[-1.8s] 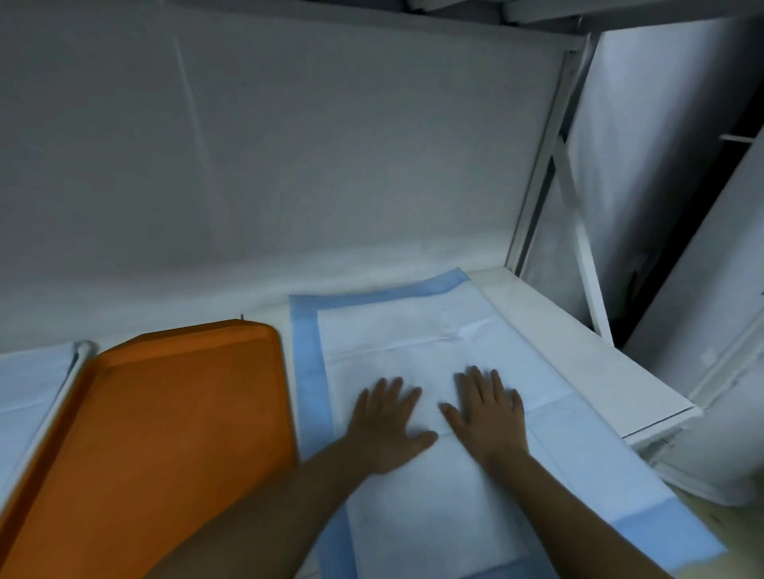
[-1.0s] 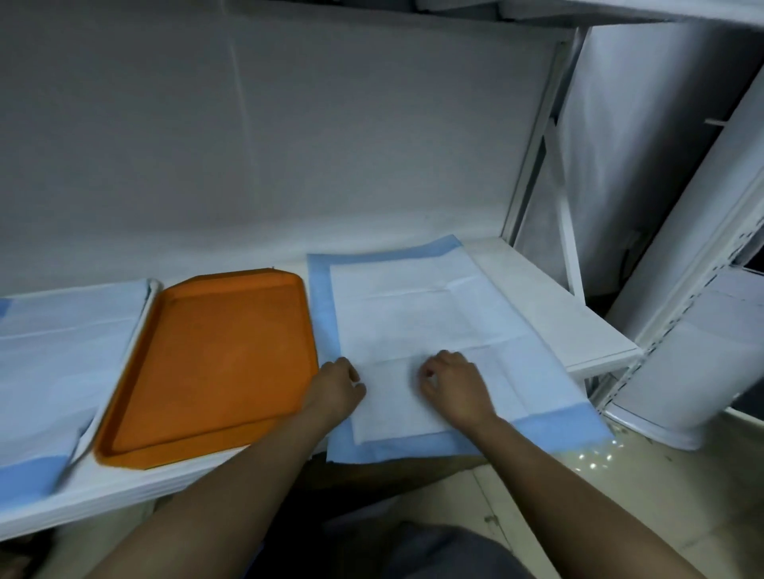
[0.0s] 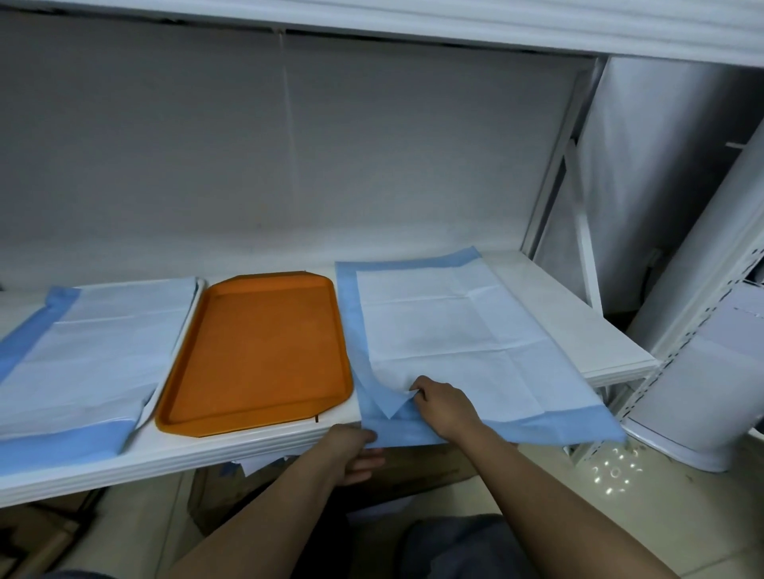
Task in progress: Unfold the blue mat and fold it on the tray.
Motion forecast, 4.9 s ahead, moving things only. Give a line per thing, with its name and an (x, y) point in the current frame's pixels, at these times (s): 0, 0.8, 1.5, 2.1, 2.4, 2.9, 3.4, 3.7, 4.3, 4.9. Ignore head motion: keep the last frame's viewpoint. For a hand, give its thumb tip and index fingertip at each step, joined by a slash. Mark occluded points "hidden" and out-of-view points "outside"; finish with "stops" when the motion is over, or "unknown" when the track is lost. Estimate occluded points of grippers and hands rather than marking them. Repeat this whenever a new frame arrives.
left hand: (376, 434)/(373, 429) (384, 448)/(379, 453) (384, 443)/(371, 444) (379, 425)/(366, 428) (374, 413)/(366, 418) (384, 409)/(390, 412) (416, 394)/(395, 377) (421, 396)/(406, 396) (388, 422)/(376, 435) (386, 428)/(369, 442)
right hand: (419, 387)/(413, 389) (416, 387)/(415, 397) (420, 378)/(422, 393) (417, 402)/(412, 409) (418, 412)/(409, 399) (410, 391)/(422, 408) (427, 370)/(419, 394) (423, 380)/(418, 389) (421, 387)/(411, 384) (567, 404)/(609, 405)

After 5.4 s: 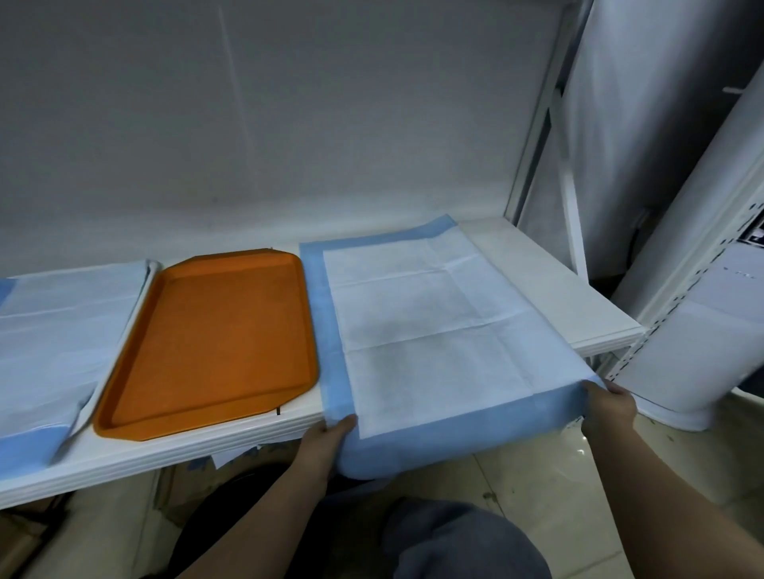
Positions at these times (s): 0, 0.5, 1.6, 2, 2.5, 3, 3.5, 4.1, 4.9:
blue-edged white mat: (424, 331) (429, 337) (419, 290) (410, 293) (412, 292) (412, 294) (410, 291) (412, 297) (446, 298)
left hand: (358, 421)/(351, 427) (362, 428)/(351, 433) (309, 276)/(323, 262) (320, 263)/(329, 265) (321, 271)/(331, 272) (324, 273)/(335, 277) (324, 273)/(330, 275) (344, 264)/(311, 262) (358, 305)/(343, 315)
right hand: (582, 386)/(584, 389) (564, 381)/(563, 399) (534, 229)/(555, 219) (480, 228)/(502, 224) (506, 211)/(516, 192) (518, 259)/(517, 262) (518, 272)/(534, 285) (521, 277)/(517, 285) (561, 318)/(564, 323)

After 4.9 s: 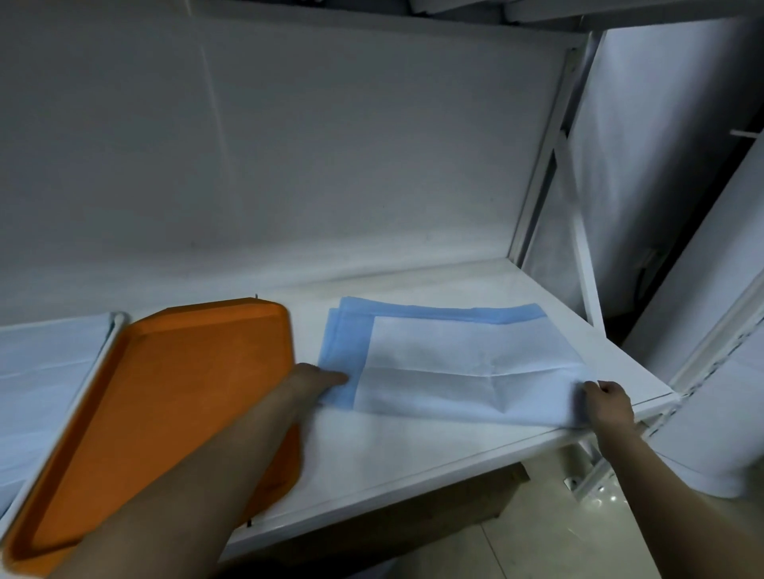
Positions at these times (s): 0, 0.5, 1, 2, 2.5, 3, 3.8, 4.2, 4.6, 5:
blue-edged white mat: (454, 364) (449, 364) (444, 368) (440, 368) (439, 367) (434, 369) (427, 362) (431, 366) (436, 364) (428, 364)
left hand: (350, 374)/(333, 383) (355, 368)/(339, 374) (348, 365)/(323, 351) (351, 353)/(333, 356) (332, 375)/(321, 382) (316, 394)/(302, 397) (310, 349)/(300, 372) (305, 356)/(298, 355) (308, 354)/(301, 350) (365, 352)/(348, 315)
right hand: (586, 387)/(592, 395) (579, 385)/(580, 393) (581, 388)/(579, 395) (568, 383)/(571, 397) (578, 392)/(572, 407) (570, 382)/(568, 397) (555, 376)/(554, 396) (546, 383)/(556, 405) (548, 377)/(552, 393) (549, 366)/(571, 355)

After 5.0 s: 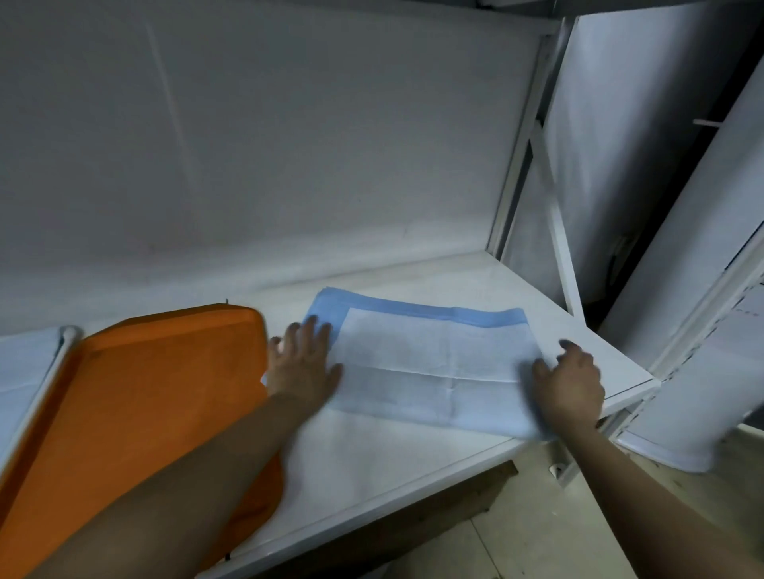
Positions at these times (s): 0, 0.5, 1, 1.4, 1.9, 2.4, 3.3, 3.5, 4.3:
blue-edged white mat: (414, 365) (410, 369) (419, 368) (426, 356) (381, 387) (376, 383) (379, 384) (375, 387) (380, 381)
left hand: (348, 357)/(328, 318) (353, 384)/(337, 351) (362, 390)/(340, 357) (385, 411)/(364, 381) (320, 477)/(320, 442) (309, 463)/(314, 444) (338, 483)/(351, 424) (354, 478)/(335, 419) (385, 490)/(350, 430)
right hand: (537, 360)/(558, 348) (487, 387)/(506, 361) (517, 369)/(536, 379) (501, 399)/(504, 411) (416, 456)/(402, 492) (375, 464)/(364, 447) (390, 472)/(403, 446) (438, 395)/(443, 390) (504, 427)/(505, 404)

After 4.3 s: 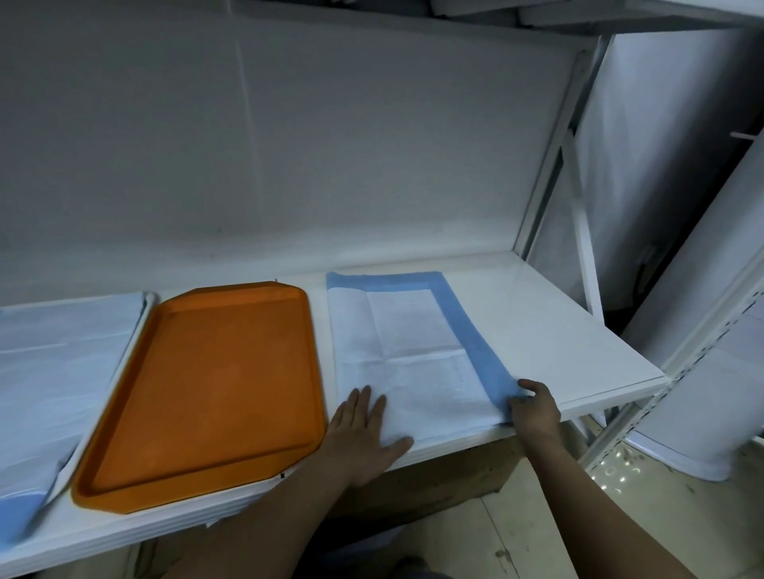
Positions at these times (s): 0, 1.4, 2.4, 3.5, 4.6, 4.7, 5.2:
blue-edged white mat: (409, 353) (405, 362) (435, 322) (160, 377) (219, 382) (222, 375) (231, 372)
left hand: (411, 438)/(382, 391) (405, 438)/(391, 385) (400, 319)/(373, 257) (68, 207)/(81, 204) (151, 337)/(137, 312) (155, 335)/(140, 306) (177, 339)/(158, 298)
right hand: (517, 402)/(519, 383) (506, 382)/(531, 371) (479, 282)/(473, 269) (335, 190)/(334, 185) (301, 320)/(284, 315) (301, 318)/(279, 314) (292, 326)/(294, 308)

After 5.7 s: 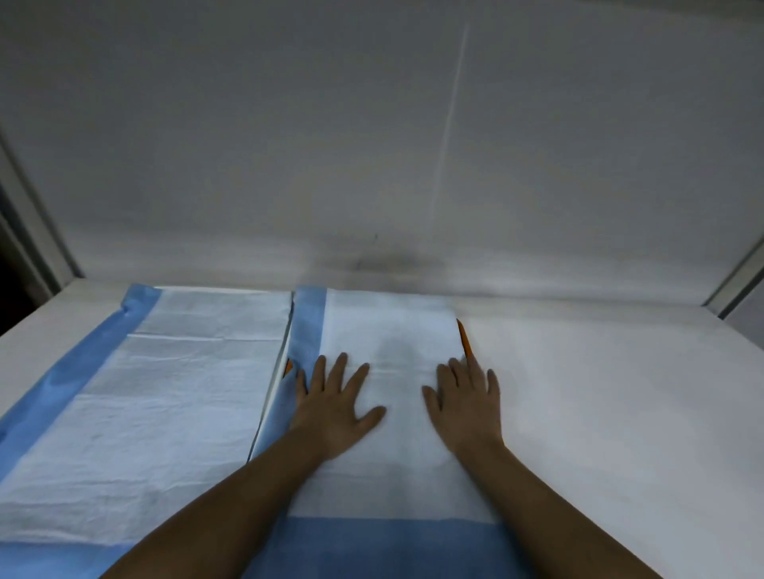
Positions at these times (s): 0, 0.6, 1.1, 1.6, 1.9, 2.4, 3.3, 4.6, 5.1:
blue-edged white mat: (384, 412) (381, 416) (377, 424) (377, 442) (375, 448) (377, 415) (380, 394) (372, 395) (373, 420)
left hand: (385, 405)/(367, 357) (399, 481)/(384, 416) outside/(371, 506) (340, 565)/(339, 560) (368, 539)/(364, 569) (388, 431)/(376, 375) (370, 343)/(353, 315) (395, 367)/(377, 334) (387, 463)/(369, 401)
right hand: (424, 378)/(442, 361) (411, 441)/(417, 401) (437, 575)/(429, 518) outside/(431, 561) outside (409, 422)/(424, 376) (413, 338)/(430, 323) (398, 342)/(416, 324) (477, 458)/(469, 430)

